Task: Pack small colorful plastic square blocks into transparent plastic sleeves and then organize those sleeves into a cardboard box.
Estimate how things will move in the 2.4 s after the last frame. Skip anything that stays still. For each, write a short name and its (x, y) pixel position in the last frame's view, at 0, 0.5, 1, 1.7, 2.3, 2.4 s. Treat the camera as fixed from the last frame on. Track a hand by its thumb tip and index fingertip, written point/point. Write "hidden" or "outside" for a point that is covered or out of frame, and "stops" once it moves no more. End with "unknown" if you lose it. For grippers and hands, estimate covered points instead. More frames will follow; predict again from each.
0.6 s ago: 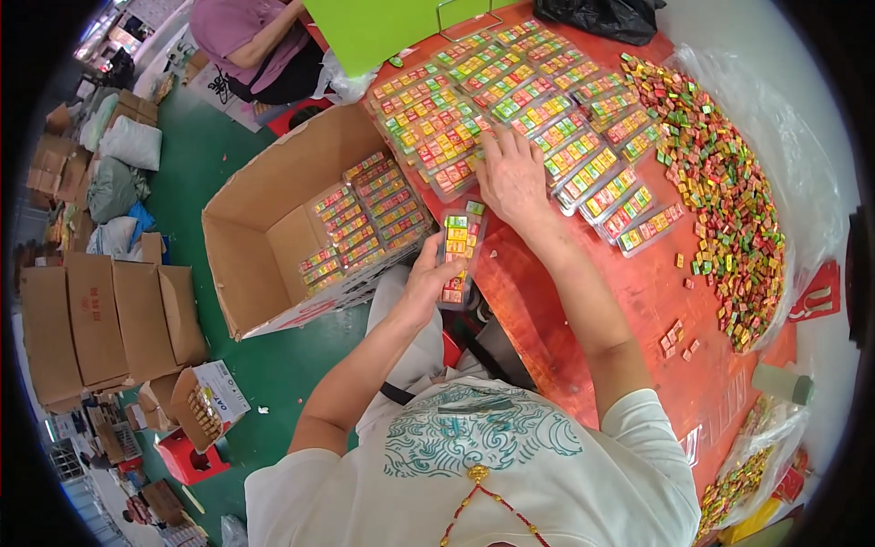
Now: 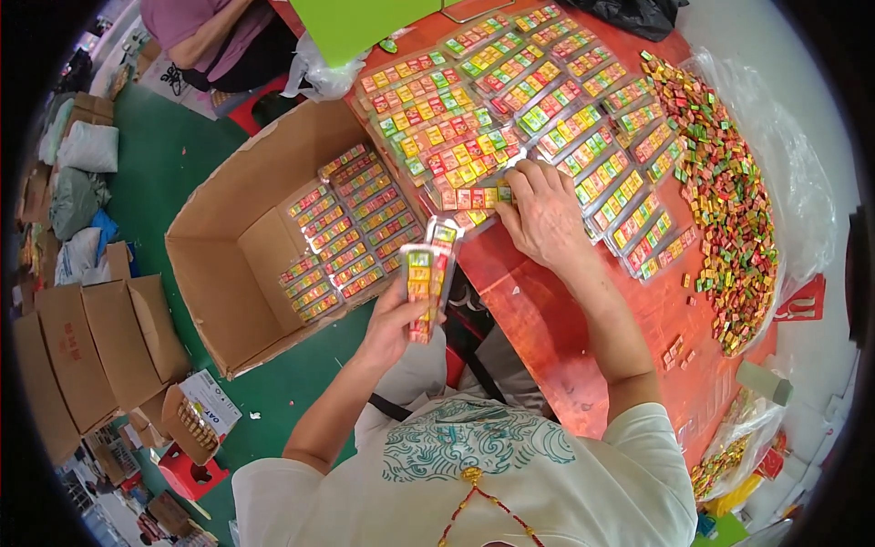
stack of clear sleeves filled with colorful blocks: (427, 279) (395, 268) (432, 253) (486, 265) (522, 292) (525, 294)
clear sleeve of red and yellow blocks: (477, 198) (471, 211) (479, 228) (523, 263) (558, 291) (559, 293)
left hand: (423, 299)/(429, 275) (394, 283)/(403, 263) (440, 263)/(441, 242) (489, 270)/(491, 244) (513, 293)/(536, 281) (514, 297)/(537, 284)
right hand: (502, 203)/(511, 175) (500, 222)/(511, 200) (496, 240)/(507, 208) (515, 272)/(514, 244) (557, 292)/(533, 288) (559, 295)/(534, 291)

